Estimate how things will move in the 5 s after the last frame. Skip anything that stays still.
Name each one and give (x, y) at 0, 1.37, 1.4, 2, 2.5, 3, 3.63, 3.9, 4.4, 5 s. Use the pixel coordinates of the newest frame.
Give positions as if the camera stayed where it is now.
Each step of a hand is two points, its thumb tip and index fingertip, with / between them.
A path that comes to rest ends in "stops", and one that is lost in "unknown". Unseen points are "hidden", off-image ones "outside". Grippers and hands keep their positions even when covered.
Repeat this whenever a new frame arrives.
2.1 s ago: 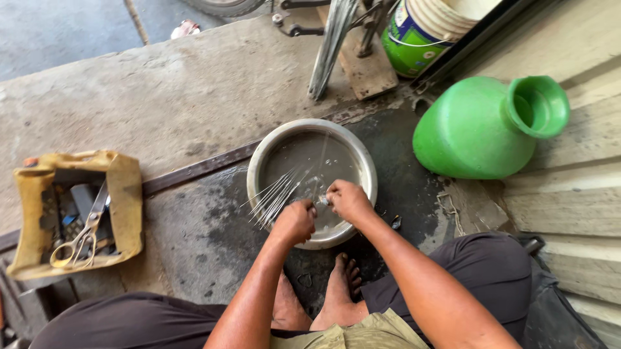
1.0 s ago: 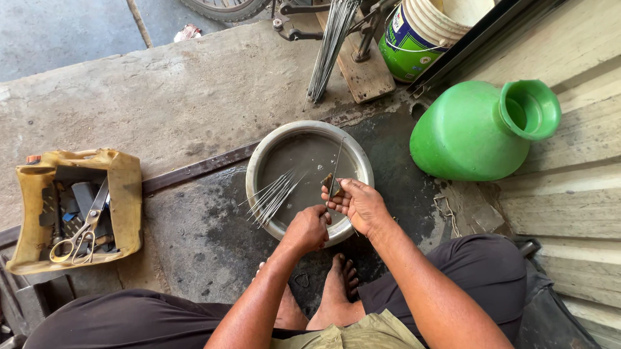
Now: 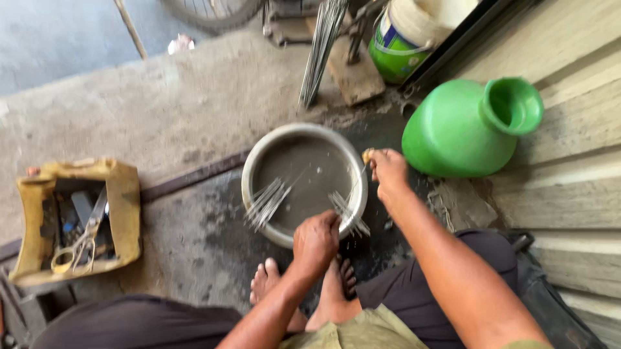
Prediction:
small folded piece of sandpaper: (368, 156) (356, 191) (371, 170) (342, 207) (370, 167) (330, 241) (308, 263) (310, 221) (310, 258) (309, 218)
thin metal bicycle spoke: (353, 190) (360, 194) (362, 188) (356, 189) (362, 188) (321, 215) (288, 210) (320, 231) (289, 214) (321, 228)
left hand: (338, 218)/(333, 222) (339, 223)/(336, 225) (340, 224)/(337, 226) (341, 220)/(340, 221) (345, 220)/(348, 231) (313, 198)/(315, 197) (280, 186)/(278, 185) (295, 191)/(300, 189) (284, 183)/(277, 190) (299, 188)/(294, 194)
right hand: (366, 161)/(366, 163) (360, 188)/(361, 191) (369, 177)/(369, 180) (351, 198)/(351, 200) (371, 178)/(368, 178) (331, 229)/(331, 234) (313, 255)/(317, 253) (313, 226)/(315, 230) (313, 249)/(319, 250) (312, 221)/(315, 224)

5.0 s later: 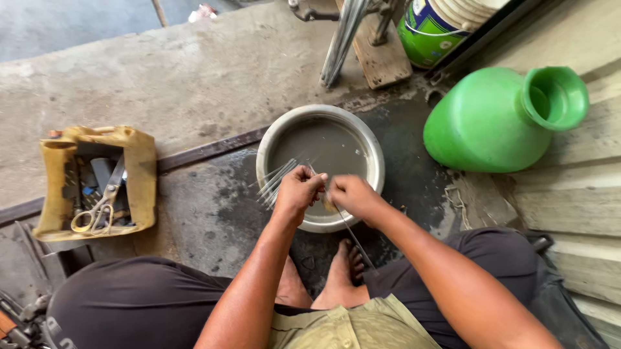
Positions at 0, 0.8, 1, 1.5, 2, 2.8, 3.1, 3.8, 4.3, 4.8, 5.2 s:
small folded piece of sandpaper: (328, 203) (330, 204) (336, 261) (335, 234) (333, 209) (339, 237) (334, 237) (337, 212) (327, 208) (325, 244) (349, 189)
thin metal bicycle spoke: (340, 213) (344, 221) (315, 210) hidden hidden (326, 180) (315, 178) (322, 168) (326, 194) (308, 181) (356, 180)
left hand: (321, 172)/(315, 177) (320, 175)/(324, 173) (304, 164)/(303, 165) (321, 172)/(318, 173) (314, 164)/(320, 163) (329, 187)/(333, 185) (325, 182)/(320, 185) (324, 183)/(328, 176) (326, 178)/(316, 183) (314, 170)/(313, 173) (335, 193)/(338, 203)
right hand: (330, 206)/(333, 209) (333, 203)/(334, 210) (338, 242)/(343, 244) (338, 219)/(342, 218) (338, 217)/(341, 216) (340, 228)/(343, 234) (335, 231)/(339, 238) (339, 210)/(339, 215) (330, 206)/(330, 213) (330, 227)/(331, 231) (352, 190)/(350, 195)

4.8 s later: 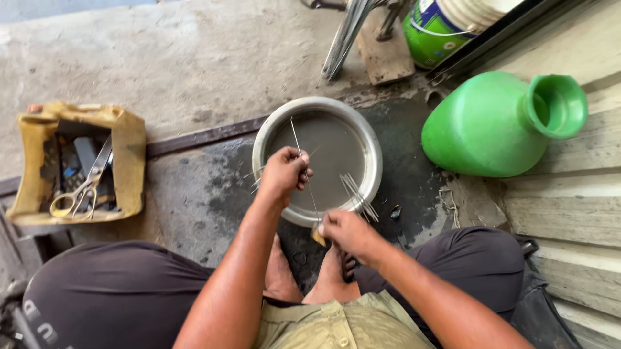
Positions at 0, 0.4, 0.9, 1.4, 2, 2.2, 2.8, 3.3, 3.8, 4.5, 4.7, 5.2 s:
small folded piece of sandpaper: (318, 236) (346, 180) (387, 148) (363, 166) (352, 166) (346, 166) (328, 166) (349, 134) hidden hidden hidden hidden
thin metal bicycle spoke: (304, 170) (353, 171) (376, 174) (369, 163) (311, 164) (323, 178) hidden hidden hidden hidden hidden hidden
small bunch of metal spokes: (358, 197) (358, 197) (358, 197) (358, 197) (358, 197) (358, 197) (358, 197) (358, 197) (358, 197) (359, 191) (357, 207) (356, 243)
left hand: (311, 159)/(309, 161) (332, 184)/(334, 194) (353, 220)/(346, 218) (351, 212)/(342, 208) (304, 134)/(311, 133) (324, 154)/(322, 157) (318, 174)/(323, 173) (317, 174)/(325, 166) (264, 174)/(265, 178) (286, 165)/(275, 156) (317, 174)/(306, 170) (325, 194)/(317, 192)
right hand: (324, 218)/(326, 222) (349, 181)/(346, 186) (387, 151)/(384, 154) (371, 164)/(368, 168) (339, 203)/(342, 200) (334, 192)/(337, 187) (340, 165)/(332, 166) (358, 134)/(350, 136) (387, 148)/(381, 135) (346, 184)/(345, 188) (346, 188)/(343, 192) (347, 194)/(346, 198)

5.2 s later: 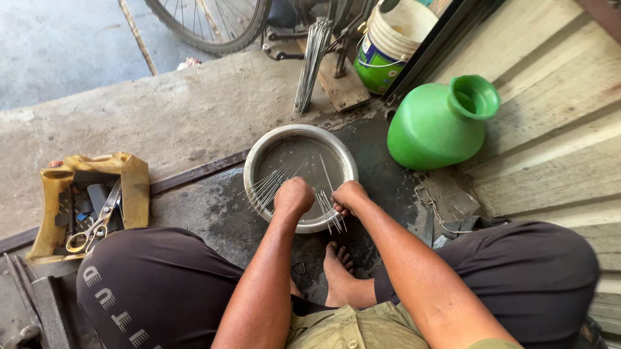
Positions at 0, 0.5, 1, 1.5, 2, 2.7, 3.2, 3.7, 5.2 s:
small folded piece of sandpaper: hidden hidden hidden hidden hidden (299, 170) (298, 163) (310, 168) (334, 164)
thin metal bicycle spoke: (329, 182) (336, 176) (333, 186) (313, 162) (315, 164) (293, 150) (296, 151) (310, 157) (328, 172)
small bunch of metal spokes: (330, 211) (308, 183) stops
left hand: (309, 189)/(303, 190) (334, 207)/(333, 208) (326, 215)/(324, 216) (318, 208)/(316, 209) (315, 210)/(312, 211) (299, 189)/(300, 194) (298, 185)/(301, 191) (307, 190)/(311, 196) (316, 194)/(313, 195)
right hand: (334, 196)/(333, 199) (334, 190)/(334, 194) (358, 185)/(358, 183) (325, 184)/(323, 185) (319, 183)/(318, 180) (302, 165)/(301, 161) (309, 159)/(300, 158) (317, 166)/(311, 165) (333, 165)/(332, 169)

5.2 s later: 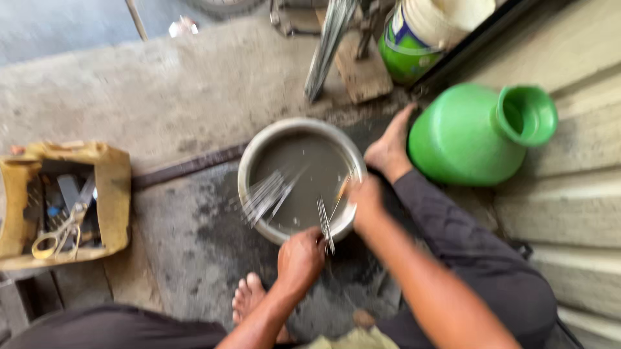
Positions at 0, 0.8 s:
small folded piece of sandpaper: (343, 188) (347, 171)

